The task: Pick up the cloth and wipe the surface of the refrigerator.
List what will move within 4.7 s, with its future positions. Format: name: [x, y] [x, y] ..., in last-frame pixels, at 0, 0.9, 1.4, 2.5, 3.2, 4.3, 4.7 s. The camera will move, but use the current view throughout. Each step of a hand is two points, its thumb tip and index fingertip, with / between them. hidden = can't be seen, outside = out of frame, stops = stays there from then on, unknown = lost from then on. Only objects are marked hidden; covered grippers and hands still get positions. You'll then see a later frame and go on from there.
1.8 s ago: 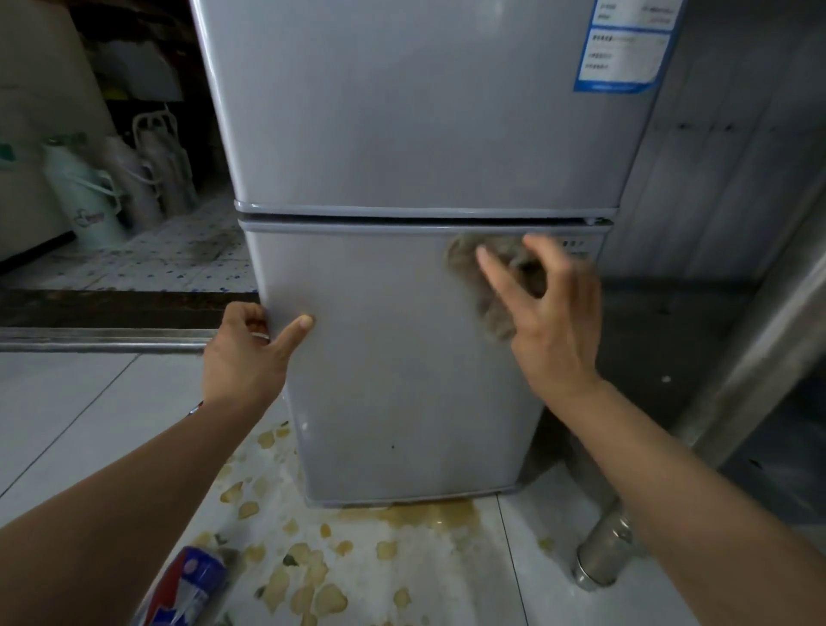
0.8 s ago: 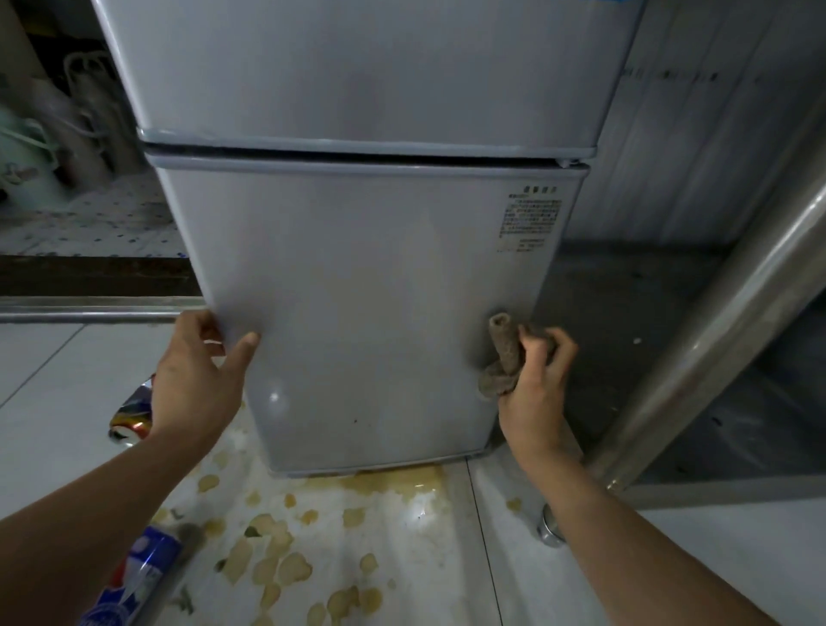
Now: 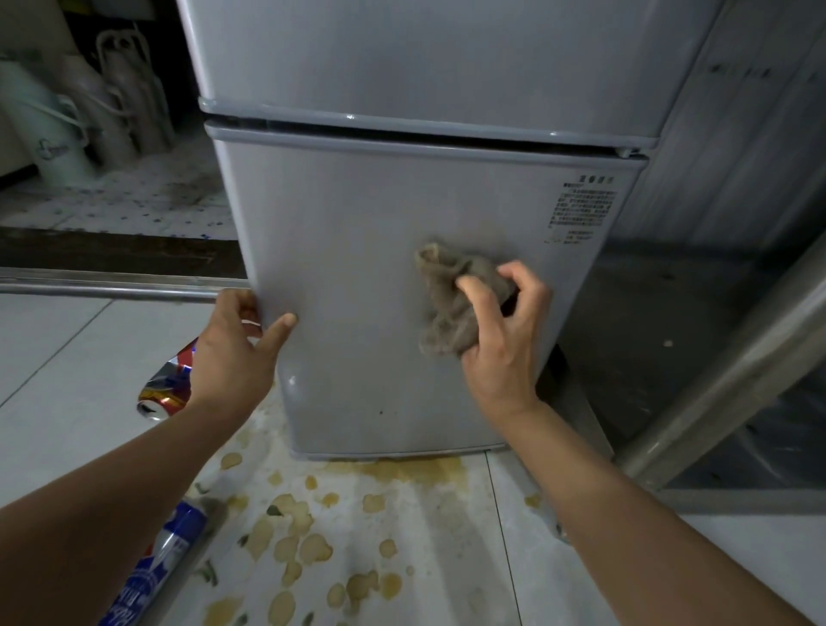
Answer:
gray-brown cloth: [456, 296] [338, 361] [258, 333] [313, 343] [413, 406] [520, 394] [492, 411]
left hand: [292, 310]/[262, 299] [266, 361]/[269, 320] [235, 395]/[245, 344] [281, 396]/[278, 355] [313, 367]/[276, 352] [313, 399]/[282, 384] [313, 398]/[282, 385]
right hand: [471, 300]/[464, 278] [347, 355]/[328, 348] [279, 332]/[249, 311] [332, 339]/[303, 317] [440, 424]/[406, 400] [526, 398]/[529, 379] [497, 409]/[506, 397]

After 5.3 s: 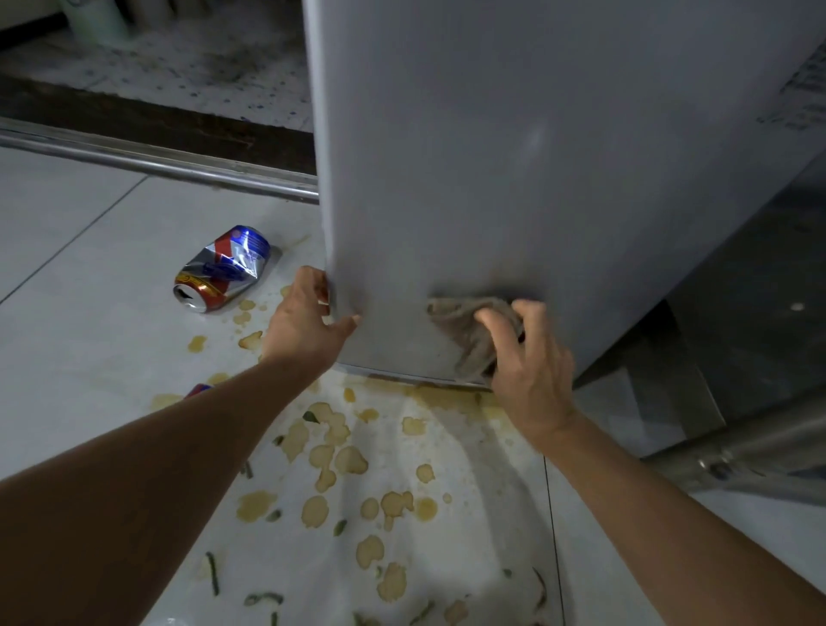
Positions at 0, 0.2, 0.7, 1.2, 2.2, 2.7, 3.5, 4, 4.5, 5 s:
gray-brown cloth: [471, 328] [437, 340] [393, 292] [337, 279] [423, 365] [539, 383] [604, 400] [557, 391] [558, 387] [611, 320]
left hand: [360, 314]/[334, 287] [336, 335]/[334, 300] [310, 345]/[334, 302] [277, 353]/[300, 307] [336, 336]/[336, 302] [361, 325]/[335, 313] [369, 347]/[333, 322] [512, 351]/[552, 331] [527, 321]/[562, 306] [563, 305]/[618, 276]
right hand: [499, 324]/[488, 309] [459, 347]/[428, 329] [427, 285]/[400, 259] [384, 267]/[336, 231] [395, 409]/[385, 390] [517, 423]/[510, 405] [595, 429]/[608, 392] [552, 403]/[580, 372] [574, 378]/[578, 356] [644, 314]/[648, 281]

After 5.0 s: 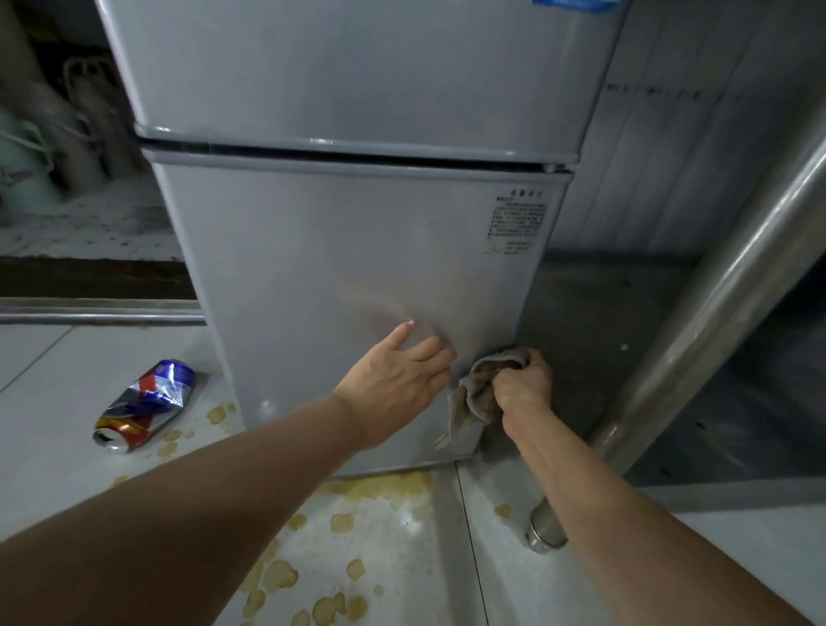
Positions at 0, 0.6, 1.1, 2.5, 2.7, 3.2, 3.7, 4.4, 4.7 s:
gray-brown cloth: [480, 387] [523, 242] [546, 164] outside outside outside outside outside outside
left hand: [417, 387]/[455, 357] [430, 240]/[485, 182] [443, 42]/outside outside outside outside outside unknown
right hand: [501, 378]/[499, 351] [560, 212]/[560, 185] [597, 113]/[595, 79] outside outside outside outside unknown

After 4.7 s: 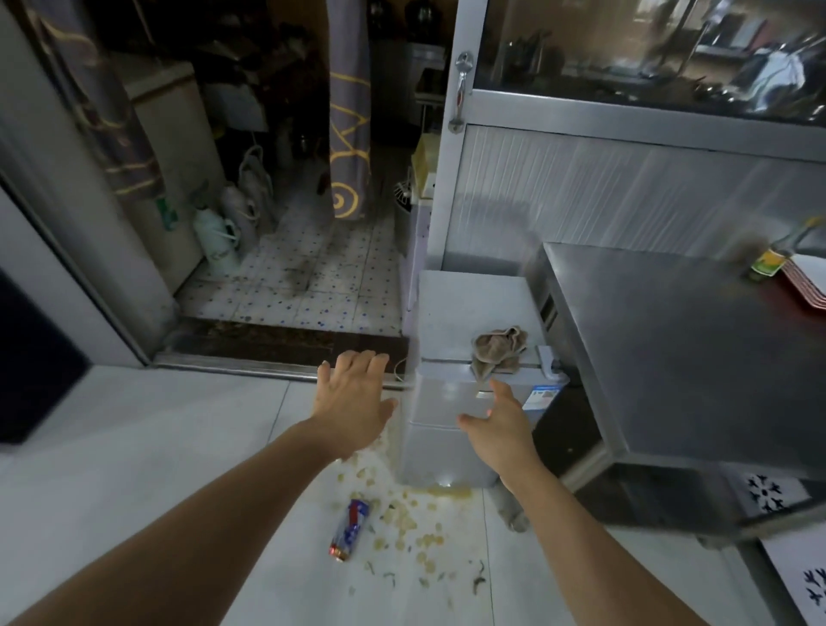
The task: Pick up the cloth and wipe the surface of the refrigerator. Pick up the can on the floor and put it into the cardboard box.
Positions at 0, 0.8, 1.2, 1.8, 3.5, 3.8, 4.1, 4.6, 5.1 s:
crushed blue, red and silver can: [348, 437] [348, 437] [348, 437] [348, 437] [346, 437] [342, 445] [334, 440] [326, 399] [344, 413]
tall blue, red and silver can: [350, 529] [350, 529] [350, 529] [350, 529] [357, 473] [356, 478] [351, 467] [335, 435] [324, 500]
left hand: [398, 393]/[387, 345] [241, 399]/[243, 358] [255, 387]/[265, 359] [304, 392]/[314, 377] [340, 443]/[329, 433] [333, 445]/[330, 445] [325, 434]/[322, 435] [313, 390]/[315, 388] [322, 392]/[328, 391]
right hand: [459, 413]/[479, 378] [322, 416]/[366, 398] [304, 407]/[344, 393] [329, 412]/[359, 410] [340, 476]/[359, 481] [339, 479]/[359, 484] [332, 468]/[354, 474] [311, 430]/[336, 441] [293, 477]/[321, 513]

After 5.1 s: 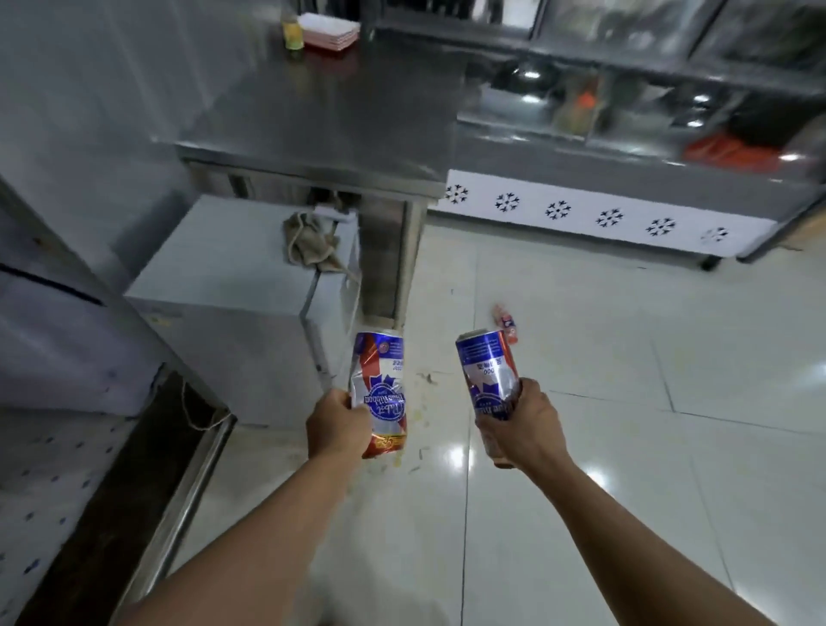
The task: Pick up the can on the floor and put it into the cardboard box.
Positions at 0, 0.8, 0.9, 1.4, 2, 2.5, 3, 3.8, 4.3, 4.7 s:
crushed blue, red and silver can: [379, 391] outside outside outside outside outside outside outside outside outside
tall blue, red and silver can: [492, 391] outside outside outside outside outside outside outside outside outside
left hand: [363, 404]/[355, 403] outside outside outside outside outside outside outside outside outside
right hand: [478, 418]/[509, 387] outside outside outside outside outside outside outside outside outside

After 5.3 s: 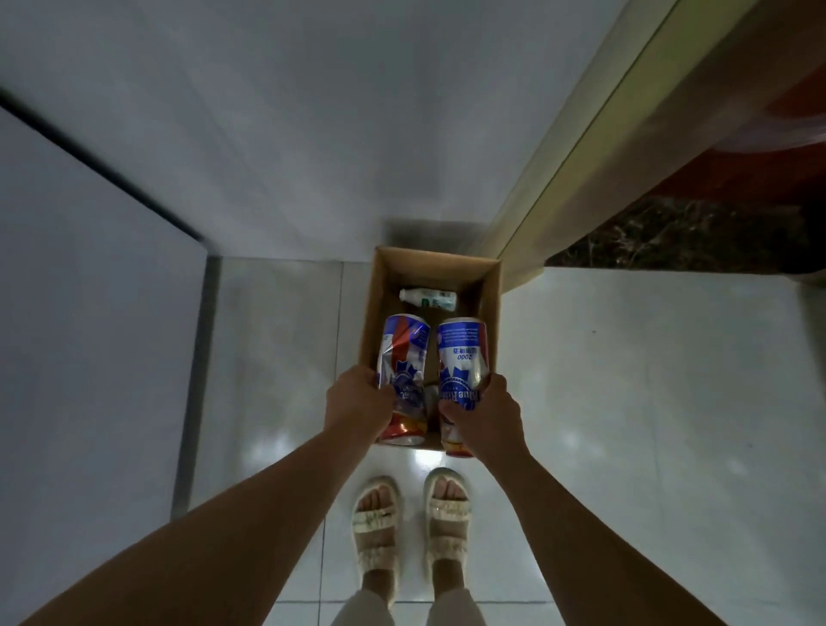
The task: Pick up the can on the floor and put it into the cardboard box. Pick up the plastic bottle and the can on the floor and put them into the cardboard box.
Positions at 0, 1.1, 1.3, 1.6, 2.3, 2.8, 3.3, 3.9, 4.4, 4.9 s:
tall blue, red and silver can: [462, 383] [448, 373] [448, 373] [448, 373] [448, 373] hidden hidden hidden hidden hidden
left hand: [387, 383]/[385, 383] [410, 362]/[400, 357] [398, 359]/[385, 349] [382, 381]/[359, 361] unknown
right hand: [437, 399]/[479, 380] [429, 377]/[455, 364] [435, 375]/[463, 358] [435, 391]/[484, 358] unknown

